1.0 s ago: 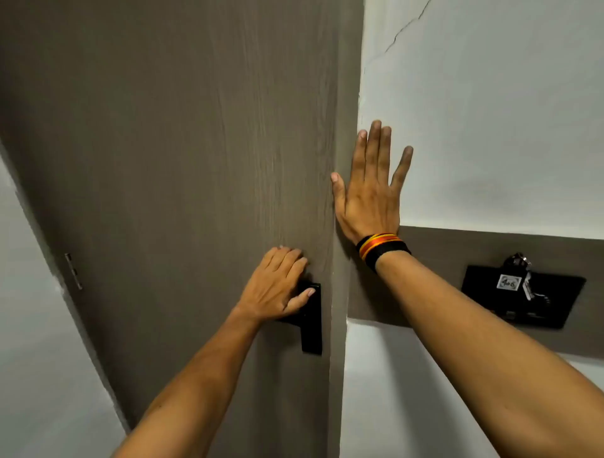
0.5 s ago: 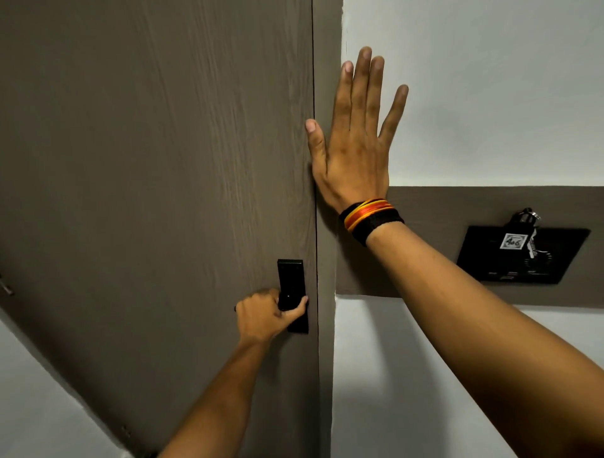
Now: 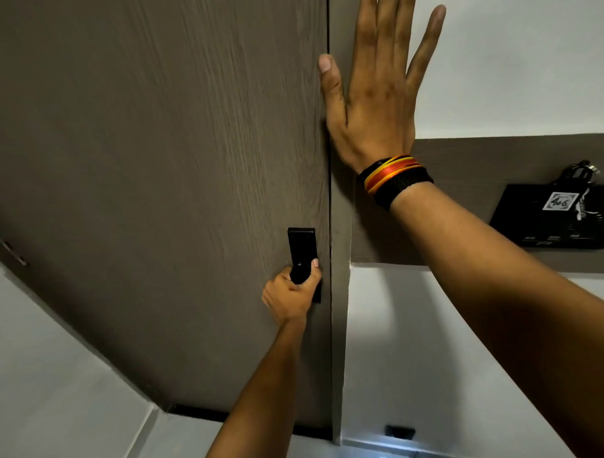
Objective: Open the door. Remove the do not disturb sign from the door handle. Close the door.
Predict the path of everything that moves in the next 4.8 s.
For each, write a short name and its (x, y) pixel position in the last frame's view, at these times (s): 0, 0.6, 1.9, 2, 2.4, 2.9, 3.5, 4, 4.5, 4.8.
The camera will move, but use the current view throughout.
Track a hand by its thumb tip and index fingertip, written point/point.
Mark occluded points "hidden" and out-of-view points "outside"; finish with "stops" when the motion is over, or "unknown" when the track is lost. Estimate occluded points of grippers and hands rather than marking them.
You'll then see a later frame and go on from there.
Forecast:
brown wooden door with black handle: (184, 189) (165, 221) outside outside outside outside (67, 341) (137, 260) (157, 222) (165, 215)
white do not disturb sign: hidden hidden hidden hidden hidden outside (232, 345) (341, 292) (439, 243) (443, 240)
left hand: (317, 261)/(303, 289) (303, 308)/(282, 338) outside outside outside outside outside (255, 386)/(212, 404) (301, 307)/(261, 330) (308, 280)/(279, 309)
right hand: (234, 128)/(275, 79) (336, 104)/(352, 49) outside outside outside (121, 452)/(144, 452) (203, 277)/(221, 284) (303, 162)/(334, 170) (415, 161)/(457, 150) (420, 160)/(456, 145)

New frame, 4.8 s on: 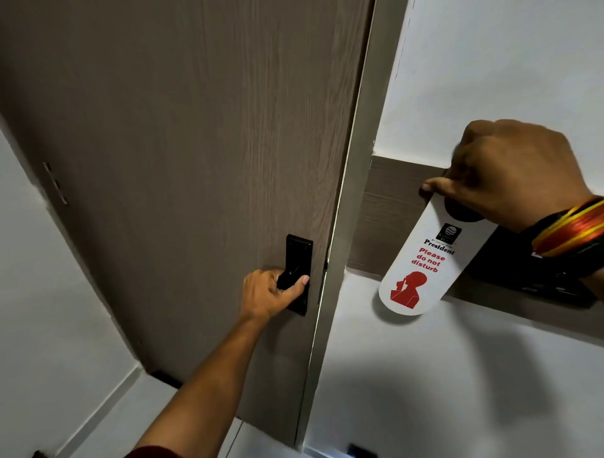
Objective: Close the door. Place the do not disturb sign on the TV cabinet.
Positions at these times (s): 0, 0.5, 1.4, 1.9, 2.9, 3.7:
white do not disturb sign: (429, 261) (425, 257) (427, 256) (418, 254) outside outside
left hand: (304, 274)/(271, 294) (310, 266)/(282, 286) (313, 265)/(276, 269) (381, 244)/(378, 248) outside outside
right hand: (423, 183)/(461, 178) (418, 187)/(452, 182) (413, 185)/(455, 177) (408, 179)/(451, 170) outside outside

